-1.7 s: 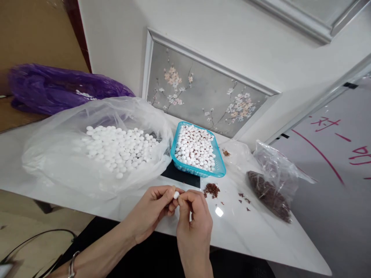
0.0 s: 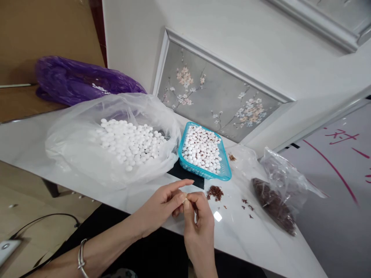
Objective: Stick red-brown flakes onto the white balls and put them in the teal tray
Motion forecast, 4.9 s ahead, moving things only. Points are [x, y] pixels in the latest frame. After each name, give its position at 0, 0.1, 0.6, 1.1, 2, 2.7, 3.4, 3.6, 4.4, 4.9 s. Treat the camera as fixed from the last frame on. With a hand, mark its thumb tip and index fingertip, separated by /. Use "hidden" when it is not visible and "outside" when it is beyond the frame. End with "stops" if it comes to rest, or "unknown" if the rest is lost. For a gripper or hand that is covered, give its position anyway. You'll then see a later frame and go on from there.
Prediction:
small white ball: [185, 199] [184, 200] [205, 185] hidden hidden hidden hidden hidden hidden hidden
thin metal pick: hidden hidden hidden [224, 204] hidden [216, 203] [185, 198] [183, 196] [183, 194] hidden
left hand: [188, 193]/[194, 183] [187, 190]/[193, 182] [185, 188]/[180, 195] [184, 196]/[160, 202] [187, 210]/[196, 211] [124, 172]/[131, 179] [181, 186]/[182, 192] [179, 184]/[181, 192] [181, 187]/[181, 193] [182, 189]/[183, 194]
right hand: [188, 201]/[183, 207] [188, 201]/[180, 204] [205, 184]/[202, 184] [214, 194]/[211, 196] [213, 199]/[212, 192] [215, 199]/[212, 195] [190, 200]/[186, 203] [189, 197]/[185, 200] [185, 197]/[182, 203] [184, 194]/[185, 195]

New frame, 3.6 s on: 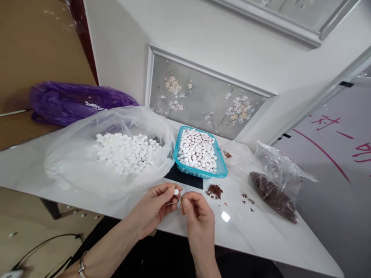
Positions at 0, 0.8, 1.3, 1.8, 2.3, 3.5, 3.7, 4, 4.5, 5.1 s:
small white ball: [176, 192] [177, 194] [178, 194] [175, 192] [177, 196] [177, 196] [177, 197] [181, 202] hidden hidden
thin metal pick: [181, 198] [181, 196] hidden hidden hidden hidden hidden hidden [214, 199] [211, 198]
left hand: [176, 187]/[179, 194] [177, 189]/[178, 196] [179, 191]/[180, 196] [177, 196]/[178, 192] [181, 201]/[181, 196] [181, 199]/[182, 193] [180, 200]/[182, 195] [183, 207]/[183, 193] [200, 163]/[206, 149] [141, 168]/[152, 170]
right hand: [186, 198]/[184, 202] [183, 199]/[180, 205] [182, 196]/[183, 197] [190, 195]/[188, 193] [187, 196]/[186, 195] [195, 200]/[191, 197] [215, 195]/[213, 193] [213, 194]/[208, 194] [214, 197]/[211, 195] [212, 197]/[210, 197]

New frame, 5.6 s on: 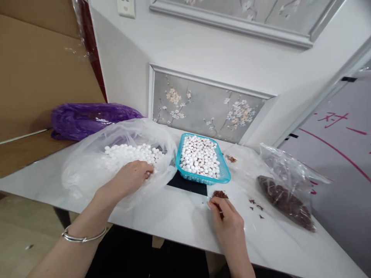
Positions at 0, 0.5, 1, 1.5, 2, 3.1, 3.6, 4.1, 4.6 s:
small white ball: hidden [178, 191] [180, 198] [182, 199] [183, 200] [182, 197] [182, 201] [182, 200] [184, 207]
thin metal pick: [211, 205] [212, 203] [187, 204] hidden hidden hidden hidden hidden hidden
left hand: [148, 173]/[156, 175] [179, 191]/[184, 188] [179, 193]/[182, 202] [181, 195]/[185, 200] [182, 198]/[183, 198] [183, 201]/[185, 194] [182, 201]/[188, 200] [184, 205]/[187, 197] [189, 211]/[188, 208]
right hand: [213, 203]/[210, 204] [213, 204]/[210, 204] [194, 201]/[190, 205] [190, 204]/[186, 209] [191, 204]/[187, 209] [198, 205]/[197, 201] [194, 206]/[193, 201] stops

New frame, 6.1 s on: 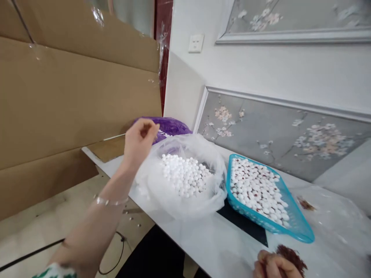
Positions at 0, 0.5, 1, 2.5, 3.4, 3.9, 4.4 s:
left hand: [159, 127]/[160, 128] [181, 146]/[186, 146] [175, 160]/[178, 162] [243, 235]/[243, 238] [246, 235]/[250, 243] [254, 253]/[252, 245] [253, 251]/[252, 249]

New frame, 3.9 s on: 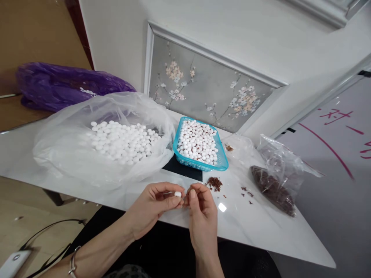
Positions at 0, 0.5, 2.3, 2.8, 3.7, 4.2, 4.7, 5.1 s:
thin metal pick: hidden hidden hidden [218, 195] [213, 189] hidden hidden hidden
left hand: [183, 199]/[183, 193] [183, 197]/[183, 196] [203, 147]/[210, 140] [148, 144]/[156, 145] [183, 180]/[184, 179] [177, 180]/[179, 178] stops
right hand: [194, 191]/[192, 188] [194, 195]/[192, 188] [216, 193]/[209, 195] [218, 193]/[214, 194] [213, 190]/[211, 192] [195, 186]/[192, 188] [187, 185]/[183, 192] [187, 185]/[182, 193]

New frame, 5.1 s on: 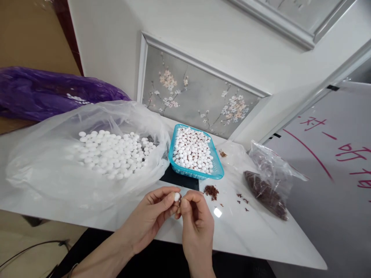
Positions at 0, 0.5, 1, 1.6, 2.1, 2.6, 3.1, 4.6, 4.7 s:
small white ball: [177, 197] [172, 195] [173, 196] [175, 198] [175, 199] [176, 200] [176, 196] [186, 184] [193, 169]
left hand: [177, 196]/[180, 193] [170, 188]/[175, 197] [173, 191]/[175, 200] [173, 192]/[176, 202] [175, 194]/[176, 202] [178, 196]/[178, 204] [178, 199]/[180, 196] [190, 185]/[191, 182] [196, 172]/[198, 167]
right hand: [186, 200]/[182, 208] [187, 200]/[184, 210] [182, 200]/[179, 208] [183, 202]/[179, 209] [182, 200]/[180, 208] [181, 198]/[182, 201] [188, 199]/[185, 198] [229, 200]/[224, 198] [224, 199]/[220, 199]

